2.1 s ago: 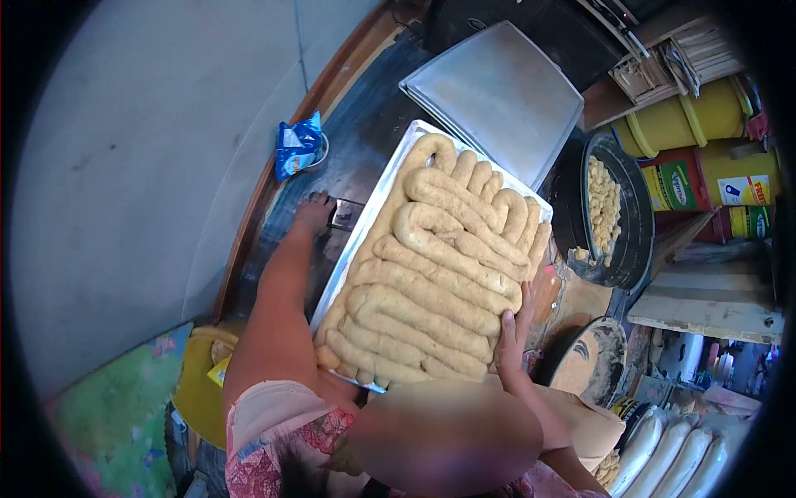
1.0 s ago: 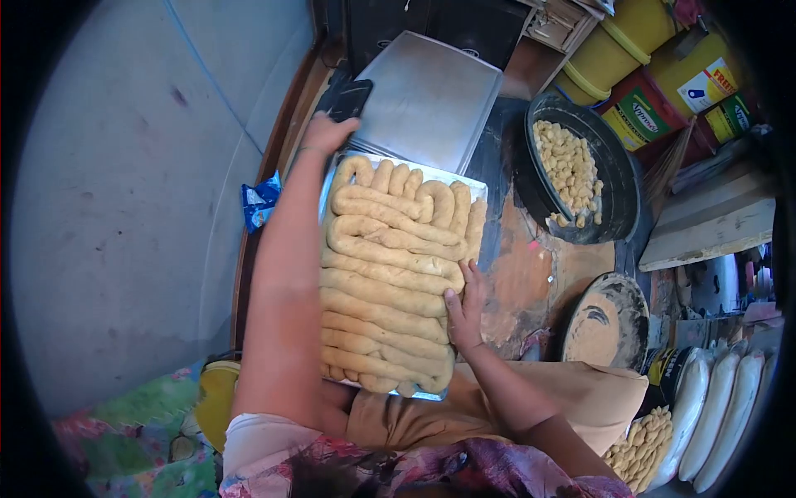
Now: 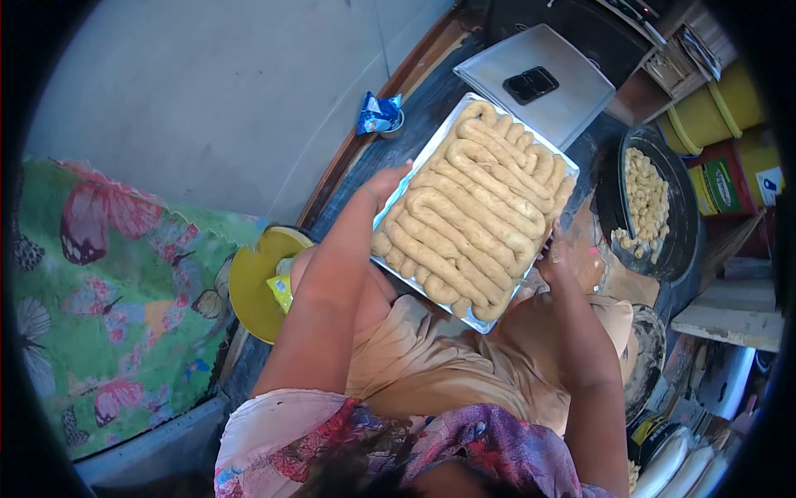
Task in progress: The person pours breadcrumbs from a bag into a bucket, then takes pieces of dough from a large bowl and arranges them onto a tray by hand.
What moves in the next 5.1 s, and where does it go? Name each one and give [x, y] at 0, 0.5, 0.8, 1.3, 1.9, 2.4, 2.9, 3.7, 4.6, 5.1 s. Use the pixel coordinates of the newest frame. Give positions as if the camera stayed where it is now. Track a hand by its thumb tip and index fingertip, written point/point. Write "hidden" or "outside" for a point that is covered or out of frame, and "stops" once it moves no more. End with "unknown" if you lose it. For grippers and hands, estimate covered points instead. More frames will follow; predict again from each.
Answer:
yellow bag of breadcrumbs: [281, 291] [281, 291] [281, 291] [281, 291] [304, 284] [225, 279] [595, 343] [563, 263] [535, 268] hidden
yellow plastic bucket: [270, 284] [270, 284] [270, 284] [270, 284] [270, 284] [270, 284] [270, 284] [270, 284] [289, 265] [314, 214]
left hand: [408, 163]/[416, 178] [425, 151]/[417, 161] [298, 175]/[291, 163] [272, 306]/[264, 302] [305, 280]/[306, 285] [213, 279]/[217, 274] [586, 351]/[559, 339] [439, 238]/[425, 212] [284, 319]/[280, 309] [298, 269]/[299, 261]
right hand: [556, 216]/[544, 220] [548, 211]/[535, 206] [548, 213]/[540, 211] [549, 215]/[538, 210] [547, 227]/[535, 222] [573, 223]/[590, 204] [613, 359]/[630, 272] [576, 244]/[577, 245] [545, 240]/[548, 231] [550, 239]/[526, 230]

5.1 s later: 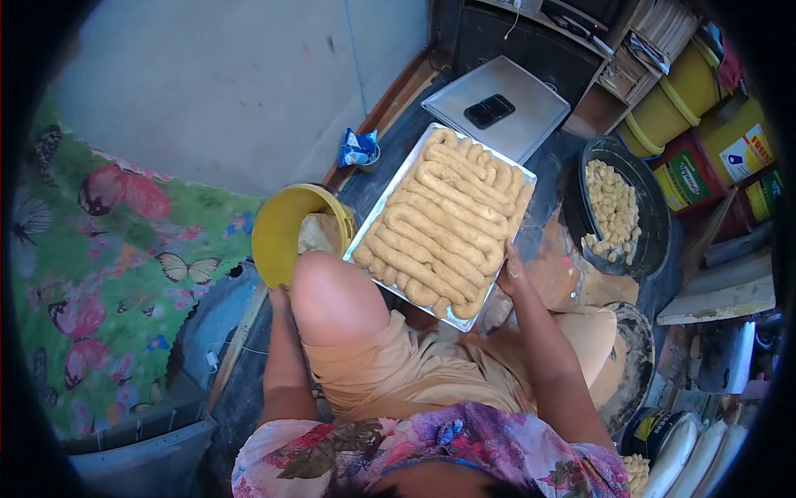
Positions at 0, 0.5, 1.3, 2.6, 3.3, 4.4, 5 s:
metal tray of dough ropes: [444, 222] [444, 224] [450, 225] [444, 225] [402, 217] [355, 192] [352, 191]
yellow plastic bucket: [302, 237] [302, 237] [351, 179] [362, 168] stops
orange bucket with breadcrumbs: hidden hidden hidden hidden [502, 215] [468, 207] [467, 238]
left hand: [287, 285]/[288, 279] [281, 288]/[282, 286] [315, 204]/[299, 205] [351, 260]/[366, 254] [296, 249]/[316, 240] [334, 256]/[351, 253] [320, 259]/[343, 243]
right hand: [508, 234]/[489, 233] [510, 230]/[489, 225] [513, 225]/[492, 224] [523, 183]/[512, 183] [485, 165]/[480, 165] [514, 228]/[529, 212] [511, 258]/[525, 239]

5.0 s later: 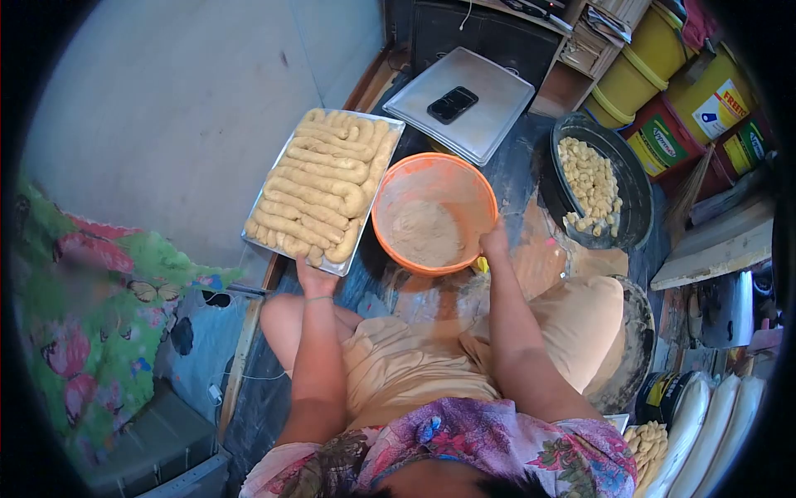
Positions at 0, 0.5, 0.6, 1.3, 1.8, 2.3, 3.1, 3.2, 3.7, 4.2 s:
yellow bag of breadcrumbs: [481, 264] [481, 264] [481, 264] [481, 264] [481, 264] [511, 250] [550, 201] stops
orange bucket with breadcrumbs: [434, 214] [438, 218] [441, 220] [459, 226] [458, 221] [460, 217] [463, 208] [465, 208] [460, 228] [464, 225]
left hand: [295, 250]/[317, 235] [283, 250]/[296, 236] [284, 249]/[296, 238] [389, 255]/[372, 236] [448, 291]/[450, 269] [443, 288]/[448, 267] [457, 276]/[458, 260] [459, 275]/[458, 261] [430, 287]/[427, 277] [441, 284]/[438, 257]
right hand: [485, 233]/[497, 213] [486, 243]/[499, 221] [489, 246]/[502, 226] [501, 292]/[498, 294] [533, 271]/[533, 274] [539, 247]/[534, 245] [576, 206]/[581, 206] [574, 213]/[579, 210] [622, 225]/[623, 218] [540, 217]/[544, 205]

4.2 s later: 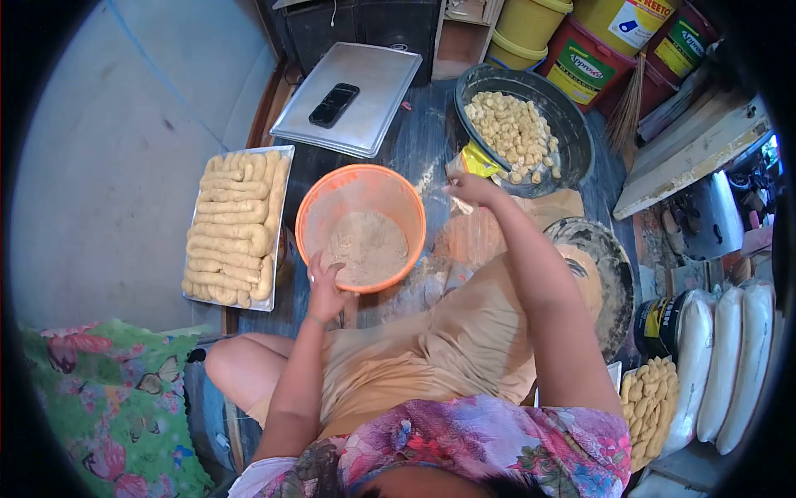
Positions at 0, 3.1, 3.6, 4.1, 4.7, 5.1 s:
orange bucket with breadcrumbs: [361, 228] [428, 163] [430, 159] [433, 163] [428, 172] [439, 173]
left hand: [357, 293]/[344, 268] [426, 220]/[436, 204] [444, 167]/[452, 157] [433, 146]/[436, 132] [414, 216]/[404, 210] [451, 221]/[441, 219]

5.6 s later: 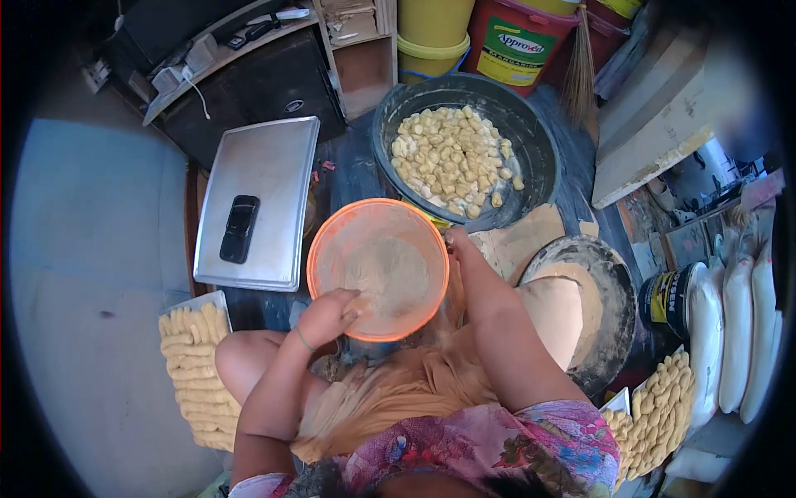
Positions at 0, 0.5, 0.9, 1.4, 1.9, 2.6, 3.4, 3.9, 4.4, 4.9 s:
yellow bag of breadcrumbs: [435, 223] [451, 235] [500, 242] [445, 261] [405, 312] [409, 315] [409, 315] [401, 281] [391, 292] [383, 287]
large black basin of dough pieces: [465, 152] [465, 152] [465, 152] [465, 152] [465, 152] [465, 152] [465, 152] [471, 159] [498, 184] [507, 182]
left hand: [361, 317]/[361, 294] [380, 311]/[380, 291] [406, 312]/[406, 287] [412, 298]/[409, 240] [385, 286]/[389, 290] [405, 298]/[399, 305] [393, 286]/[393, 294] [383, 244]/[380, 261] [361, 253]/[369, 263] [354, 254]/[364, 265]
right hand: [437, 232]/[437, 238] [445, 230]/[444, 231] [511, 218]/[507, 216] [507, 246]/[486, 237] [478, 279]/[466, 267] [496, 380]/[500, 380] [545, 217]/[550, 220] [552, 206]/[568, 193] [584, 237]/[596, 228] [458, 249]/[468, 225]

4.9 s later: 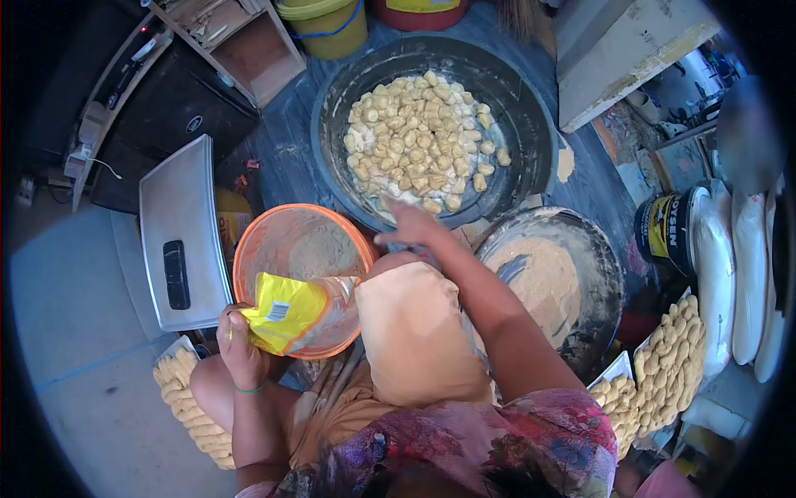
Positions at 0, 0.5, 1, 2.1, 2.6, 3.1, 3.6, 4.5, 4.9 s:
yellow bag of breadcrumbs: [298, 311] [289, 339] [282, 334] [256, 309] [429, 159] [543, 141] [511, 80] [516, 132] [549, 118]
large black basin of dough pieces: [433, 137] [447, 151] [450, 157] [449, 160] [445, 173] stops
left hand: [229, 312]/[251, 312] [223, 337]/[245, 333] [210, 335]/[228, 330] [176, 323]/[192, 298] [303, 135]/[356, 120] [435, 188]/[405, 166] [386, 168]/[373, 154] [402, 165]/[393, 154] [392, 164]/[386, 154]
right hand: [389, 233]/[398, 200] [423, 271]/[427, 263] [544, 172]/[559, 165] [557, 190]/[577, 184] [502, 237]/[458, 171] [559, 177]/[569, 149] [531, 107]/[537, 90] [552, 155]/[540, 126] [566, 138]/[561, 117]

